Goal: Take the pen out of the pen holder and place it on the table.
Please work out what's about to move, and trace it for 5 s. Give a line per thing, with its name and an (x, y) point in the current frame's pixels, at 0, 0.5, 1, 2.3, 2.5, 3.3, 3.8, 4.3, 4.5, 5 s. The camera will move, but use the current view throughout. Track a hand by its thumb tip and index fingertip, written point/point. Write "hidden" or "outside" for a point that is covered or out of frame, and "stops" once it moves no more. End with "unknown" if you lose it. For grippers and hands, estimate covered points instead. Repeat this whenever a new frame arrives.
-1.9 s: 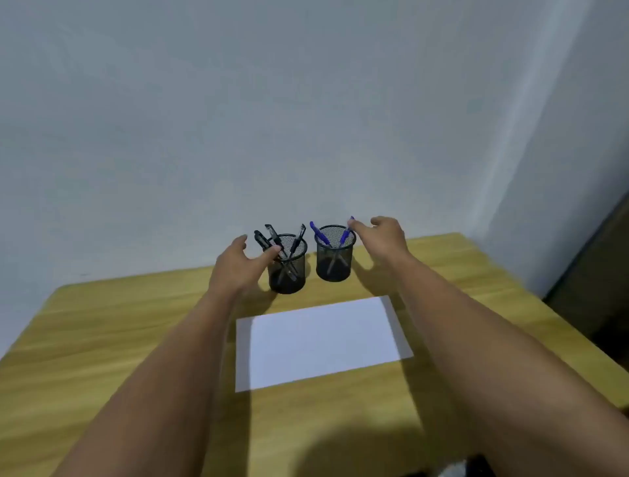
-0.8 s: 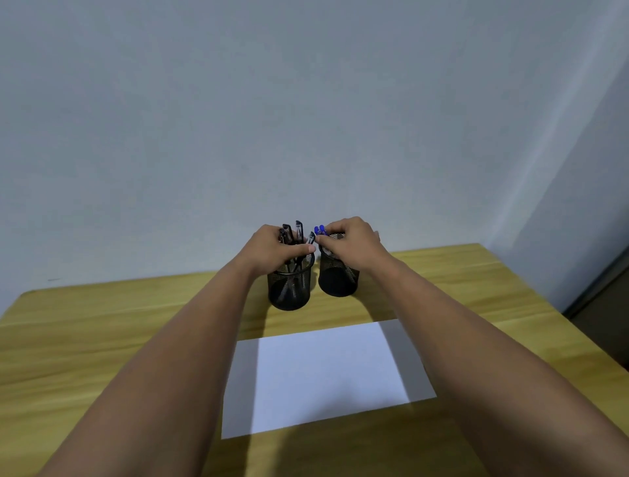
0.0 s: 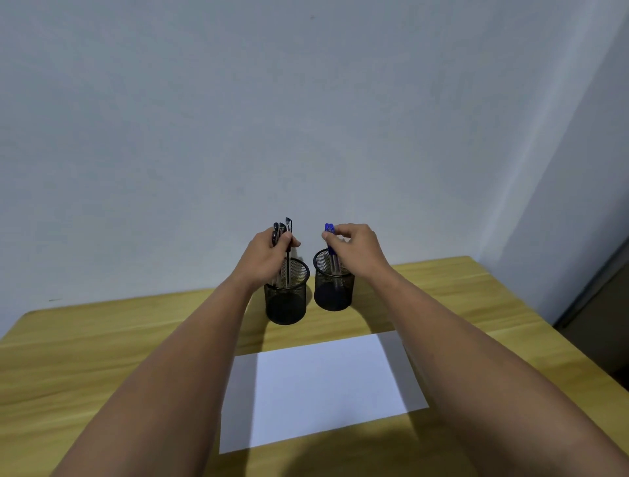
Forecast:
bunch of black pens: (281, 254) (217, 222) (113, 371) (111, 409) stops
black pen: hidden hidden hidden outside outside (40, 416) (194, 335) (303, 271) (313, 240) (293, 368)
blue pen: (334, 254) (309, 209) (201, 346) (183, 383) stops
blue pen: (330, 254) (301, 208) (195, 344) (157, 384) stops
black pen cap: hidden hidden hidden hidden hidden hidden (155, 377) (200, 367) (187, 364) hidden
left hand: (287, 230)/(296, 243) (232, 179)/(243, 199) (144, 317)/(145, 335) outside outside outside (155, 396)/(152, 420) (194, 375)/(193, 402) (170, 379)/(175, 386) (210, 381)/(208, 367)
right hand: (323, 230)/(323, 236) (301, 162)/(296, 180) (182, 301)/(193, 314) outside outside (63, 453)/(56, 459) (180, 346)/(187, 362) (284, 282)/(284, 278) (304, 255)/(301, 266) (284, 372)/(285, 346)

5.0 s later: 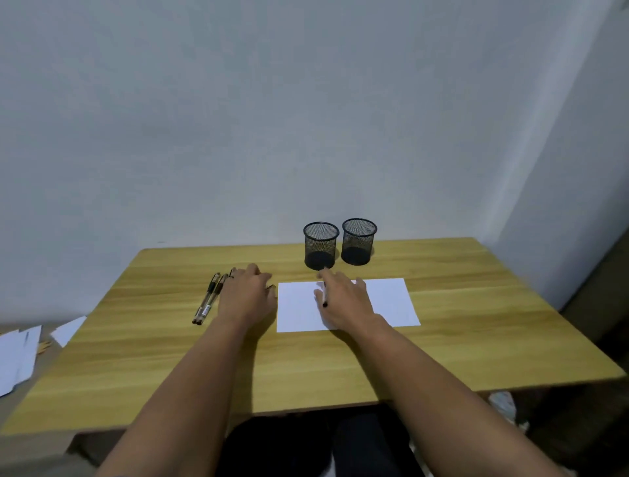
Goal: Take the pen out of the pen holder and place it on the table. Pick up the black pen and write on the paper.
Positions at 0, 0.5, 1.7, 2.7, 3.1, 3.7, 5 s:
black pen: (324, 290) (334, 291) (342, 281) (356, 277) (375, 271) (379, 284) (368, 278)
white sheet of paper: (347, 304) (347, 304) (351, 312) (347, 308) (333, 298) (355, 318) (381, 312)
left hand: (272, 287)/(269, 283) (295, 293)/(291, 276) (298, 284)/(302, 282) (296, 276)/(304, 272) (283, 268)/(269, 272) (310, 298)/(307, 287) (315, 312)/(311, 292)
right hand: (318, 290)/(319, 276) (329, 293)/(326, 280) (337, 292)/(334, 279) (334, 298)/(350, 272) (357, 289)/(366, 274) (379, 288)/(375, 286) (356, 263)/(352, 268)

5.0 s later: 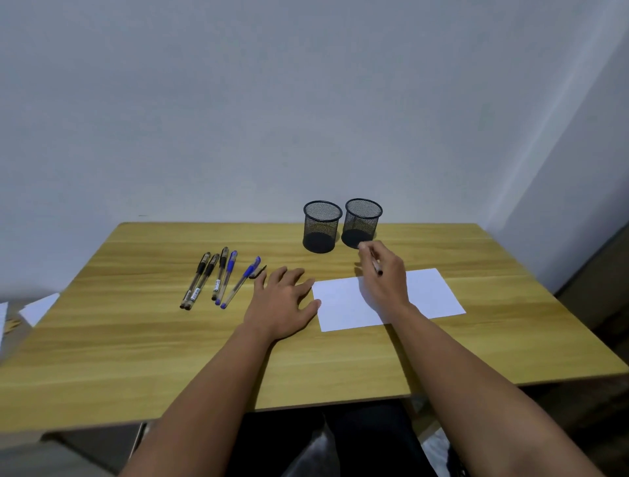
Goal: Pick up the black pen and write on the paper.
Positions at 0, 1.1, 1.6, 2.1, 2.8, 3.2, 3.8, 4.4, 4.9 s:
black pen: (375, 264) (340, 267) (339, 268) (340, 267) (338, 267) (340, 266) (341, 266) (342, 264) (426, 253)
right hand: (363, 248)/(358, 252) (317, 266)/(330, 282) (318, 268)/(328, 282) (320, 268)/(330, 282) (322, 267)/(330, 282) (325, 268)/(335, 283) (327, 267)/(337, 281) (328, 266)/(336, 280) (405, 248)/(407, 258)

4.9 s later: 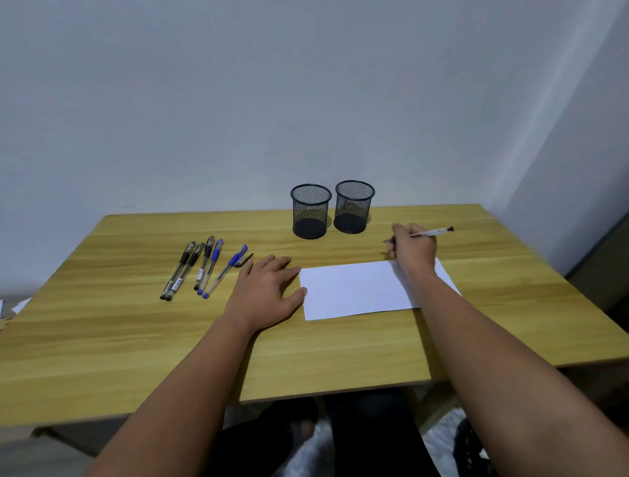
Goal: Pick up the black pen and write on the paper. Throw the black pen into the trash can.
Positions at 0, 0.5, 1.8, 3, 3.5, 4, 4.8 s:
black pen: (420, 234) (420, 234) (412, 221) (565, 275) outside hidden hidden
black pen cap: (244, 261) (244, 261) (353, 226) (558, 238) hidden hidden hidden
left hand: (304, 288)/(299, 266) (303, 285)/(298, 264) (332, 229)/(343, 231) (558, 231)/(552, 225) outside/(625, 311) (623, 337)/(600, 314) (510, 245)/(486, 218)
right hand: (397, 230)/(399, 240) (393, 225)/(398, 243) (390, 214)/(391, 222) (565, 289)/(560, 283) outside (628, 452)/outside (575, 250)/(574, 254)

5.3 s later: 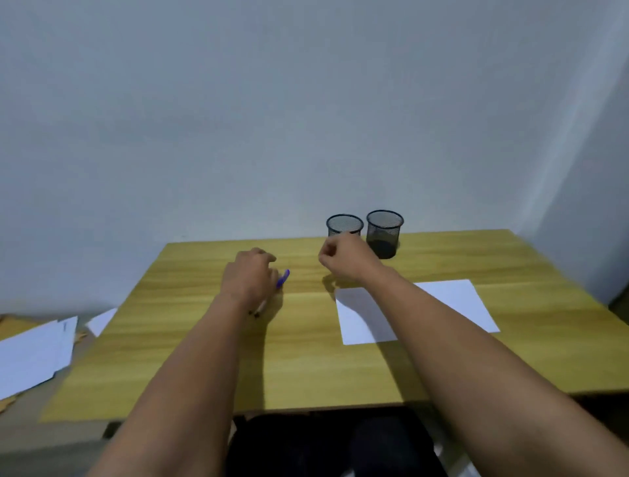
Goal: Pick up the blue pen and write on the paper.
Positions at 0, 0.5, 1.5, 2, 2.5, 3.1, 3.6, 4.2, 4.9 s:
blue pen: (274, 291) (276, 297) (397, 230) (398, 287) (391, 289) (389, 276) stops
blue pen cap: hidden hidden (380, 242) (327, 281) (324, 281) stops
left hand: (276, 269)/(274, 261) (250, 279)/(249, 274) (382, 240)/(373, 254) (323, 281)/(315, 278) (352, 302)/(347, 289) (352, 307)/(344, 298) (349, 309)/(342, 289) stops
right hand: (323, 258)/(322, 263) (289, 286)/(283, 286) (392, 230)/(389, 235) (389, 284)/(385, 280) (382, 291)/(379, 281) (376, 263)/(365, 268) (364, 273)/(375, 291) (355, 277)/(364, 293) (360, 276)/(369, 293)

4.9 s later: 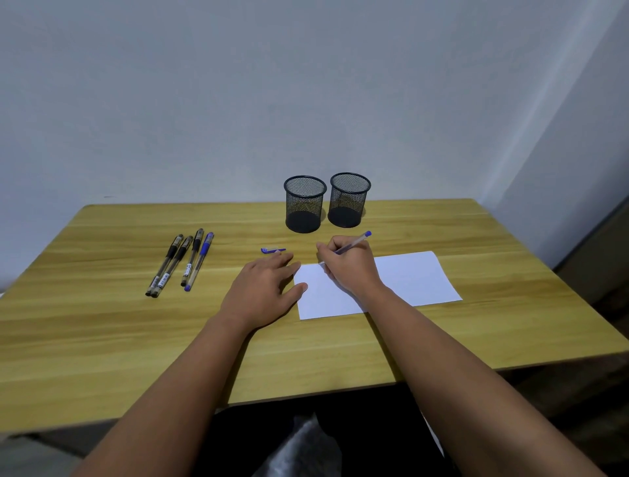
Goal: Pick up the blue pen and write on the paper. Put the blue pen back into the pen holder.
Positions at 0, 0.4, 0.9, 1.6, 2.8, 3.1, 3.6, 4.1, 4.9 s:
blue pen: (346, 248) (354, 245) (345, 247) (345, 246) (365, 224) (365, 214) (333, 231) (342, 242) (394, 211)
blue pen cap: (272, 251) (272, 251) (272, 251) (272, 251) (272, 251) (273, 250) (283, 248) (294, 240) (371, 178)
left hand: (303, 284)/(299, 260) (303, 284)/(298, 261) (302, 284)/(298, 261) (302, 284)/(298, 261) (302, 286)/(297, 266) (271, 253)/(268, 235) (276, 245)/(279, 245) (282, 238)/(286, 236) (367, 177)/(372, 162)
right hand: (318, 246)/(327, 265) (318, 234)/(329, 256) (320, 248)/(329, 263) (325, 249)/(332, 262) (335, 220)/(352, 237) (351, 199)/(344, 212) (334, 230)/(336, 231) (344, 241)/(343, 244) (390, 211)/(387, 209)

